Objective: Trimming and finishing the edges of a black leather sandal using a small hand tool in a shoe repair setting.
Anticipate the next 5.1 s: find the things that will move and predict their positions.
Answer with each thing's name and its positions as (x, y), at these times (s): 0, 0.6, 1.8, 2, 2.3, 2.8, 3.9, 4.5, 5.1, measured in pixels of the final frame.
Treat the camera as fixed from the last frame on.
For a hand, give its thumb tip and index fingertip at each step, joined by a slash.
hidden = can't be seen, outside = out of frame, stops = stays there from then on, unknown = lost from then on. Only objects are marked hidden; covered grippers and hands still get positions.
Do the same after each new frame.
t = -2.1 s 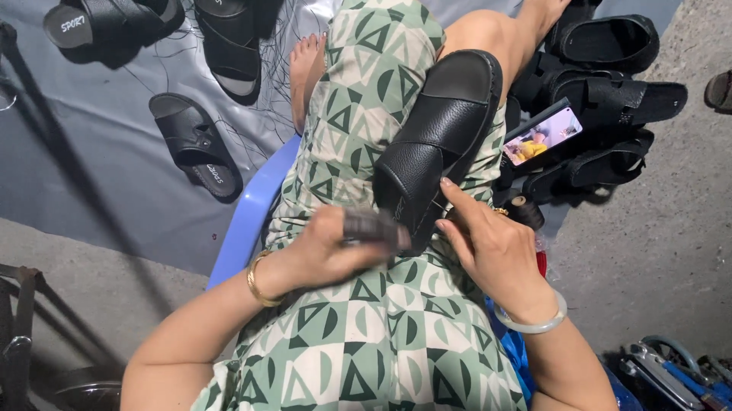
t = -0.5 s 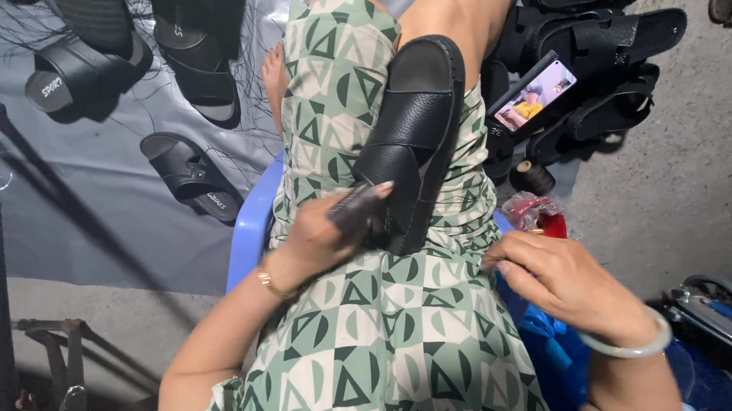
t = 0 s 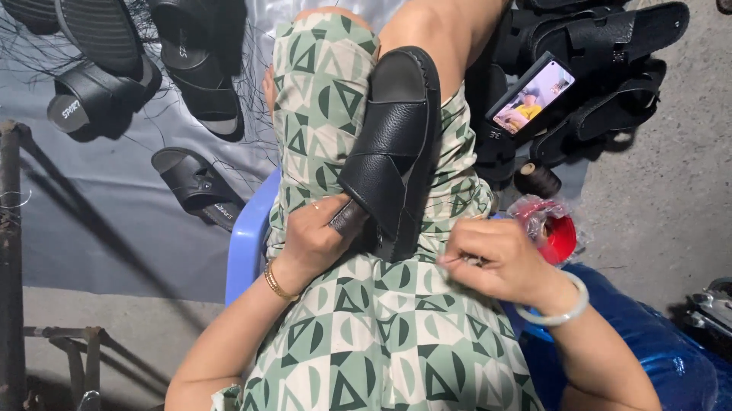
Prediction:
black leather sandal: (395, 148) (396, 149) (397, 144) (398, 146) (395, 145) (395, 144) (397, 141) (457, 150) (413, 134)
wooden-handled stitching awl: (471, 260) hidden (461, 214) (459, 215) (468, 216) (467, 218) hidden hidden hidden
left hand: (365, 207)/(357, 205) (242, 173)/(250, 166) (399, 247)/(376, 235) (406, 240)/(380, 230) (406, 237)/(378, 230) (408, 237)/(383, 228) (407, 239)/(372, 237) (403, 232)/(382, 226) (330, 194)/(309, 187)

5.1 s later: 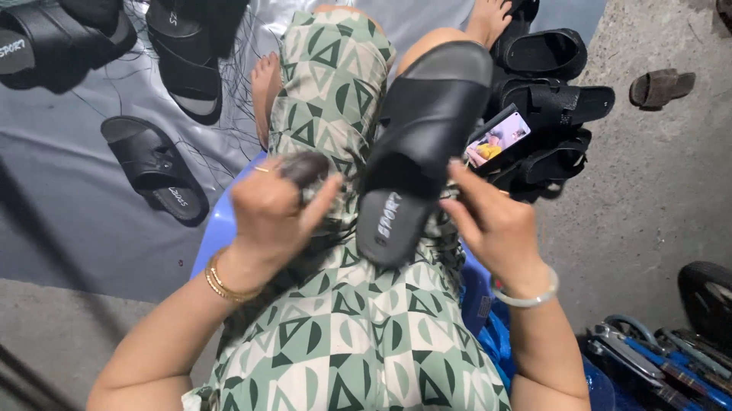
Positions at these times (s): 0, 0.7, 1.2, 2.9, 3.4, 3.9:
left hand: (345, 188)/(325, 177) (361, 216)/(361, 200) (371, 213)/(389, 179) (221, 126)/(232, 144) (227, 12)/(237, 41) (316, 170)/(310, 150)
right hand: (451, 201)/(453, 174) (428, 214)/(429, 184) (435, 221)/(425, 202) unknown

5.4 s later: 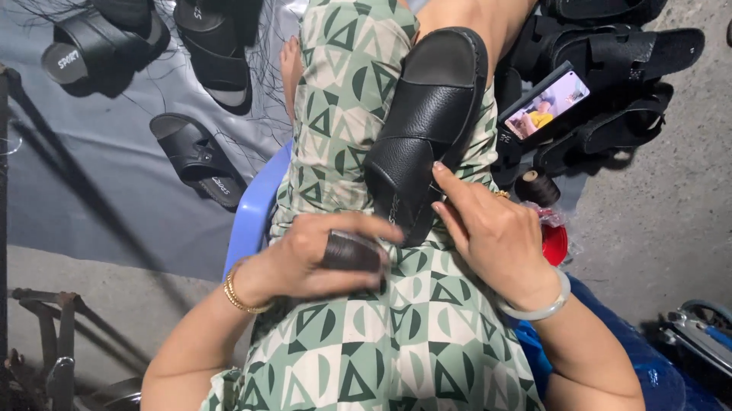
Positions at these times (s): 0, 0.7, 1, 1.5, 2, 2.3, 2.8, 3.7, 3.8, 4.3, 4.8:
wooden-handled stitching awl: (448, 196) (495, 212) (522, 220) (568, 235) (617, 251) (578, 233) (508, 202) (497, 208) (497, 207) (485, 201) (457, 204)
left hand: (383, 261)/(387, 237) (391, 205)/(382, 174) (390, 192)/(390, 166) (352, 180)/(346, 183) (307, 147)/(302, 145) (234, 99)/(247, 119) (236, 33)/(244, 63) (426, 216)/(398, 212) (427, 215)/(396, 213) (428, 207)/(414, 206) (397, 205)/(371, 194)
right hand: (439, 206)/(436, 175) (481, 222)/(457, 181) (563, 229)/(539, 204) (452, 259)/(463, 265) (599, 241)/(590, 223) (667, 224)/(679, 199) (494, 202)/(497, 219) (478, 217)/(453, 184) (479, 216)/(453, 184) (476, 216)/(444, 181) (441, 207)/(438, 187)

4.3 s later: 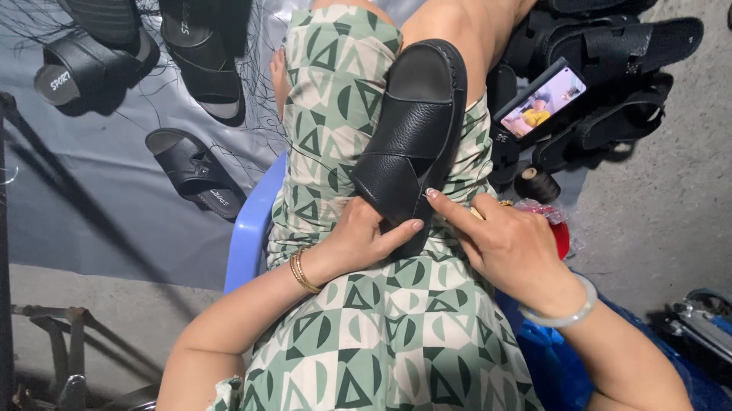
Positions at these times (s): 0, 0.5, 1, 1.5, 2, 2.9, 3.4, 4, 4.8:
wooden-handled stitching awl: (476, 213) (448, 218) (447, 212) (496, 216) (548, 220) (464, 221) (678, 267) (492, 230) (511, 202)
left hand: (418, 222)/(405, 221) (387, 222)/(361, 211) (376, 227)/(375, 217) (377, 214)/(370, 227) (322, 202)/(313, 194) (264, 154)/(282, 148) (228, 135)/(238, 135) (230, 97)/(240, 101) (173, 42)/(166, 40)
right hand: (468, 228)/(434, 196) (432, 222)/(428, 202) (437, 217)/(430, 185) (455, 217)/(442, 190) (511, 211)/(506, 225) (440, 209)/(440, 205) (716, 233)/(717, 252) (465, 220)/(472, 228) (498, 207)/(500, 183)

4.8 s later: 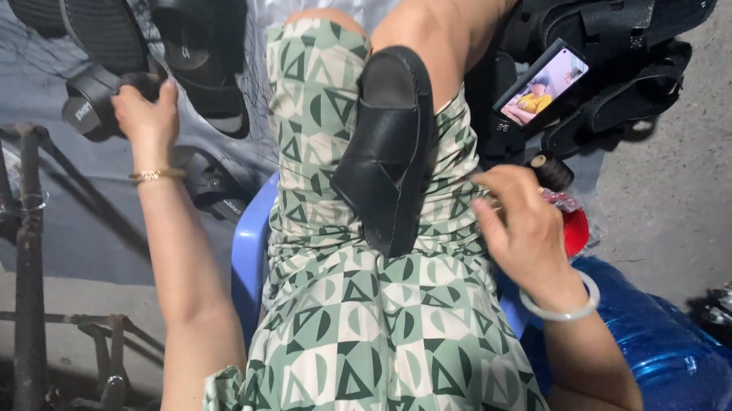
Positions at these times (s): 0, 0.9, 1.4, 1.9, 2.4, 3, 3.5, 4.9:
wooden-handled stitching awl: (489, 201) (432, 215) (416, 214) (423, 212) (430, 210) (471, 217) hidden (731, 235)
left hand: (169, 73)/(164, 73) (405, 248)/(388, 143) (371, 231)/(340, 164) (342, 228)/(332, 201) (366, 217)/(355, 175) (371, 226)/(358, 194) (377, 212)/(353, 190) (200, 138)/(210, 151)
right hand: (476, 206)/(477, 182) (443, 218)/(411, 198) (405, 227)/(410, 199) (409, 218)/(399, 192) (432, 212)/(407, 203) (461, 233)/(419, 194) (503, 231)/(472, 196) (705, 222)/(714, 175)

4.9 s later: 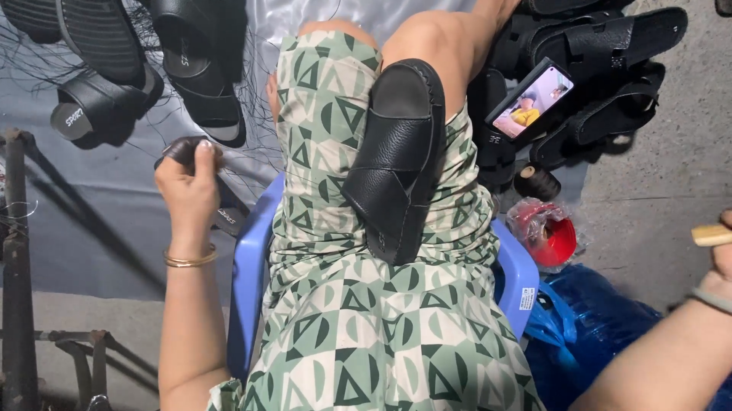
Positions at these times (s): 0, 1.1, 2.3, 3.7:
wooden-handled stitching awl: (711, 235) (480, 209) (538, 192) (477, 217)
left hand: (204, 139)/(214, 153) (336, 220)/(319, 217) (258, 154)/(248, 156) (399, 215)/(380, 226)
right hand: (687, 224)/(694, 179) (472, 221)/(462, 189) (493, 202)/(484, 189) (467, 225)/(435, 198)

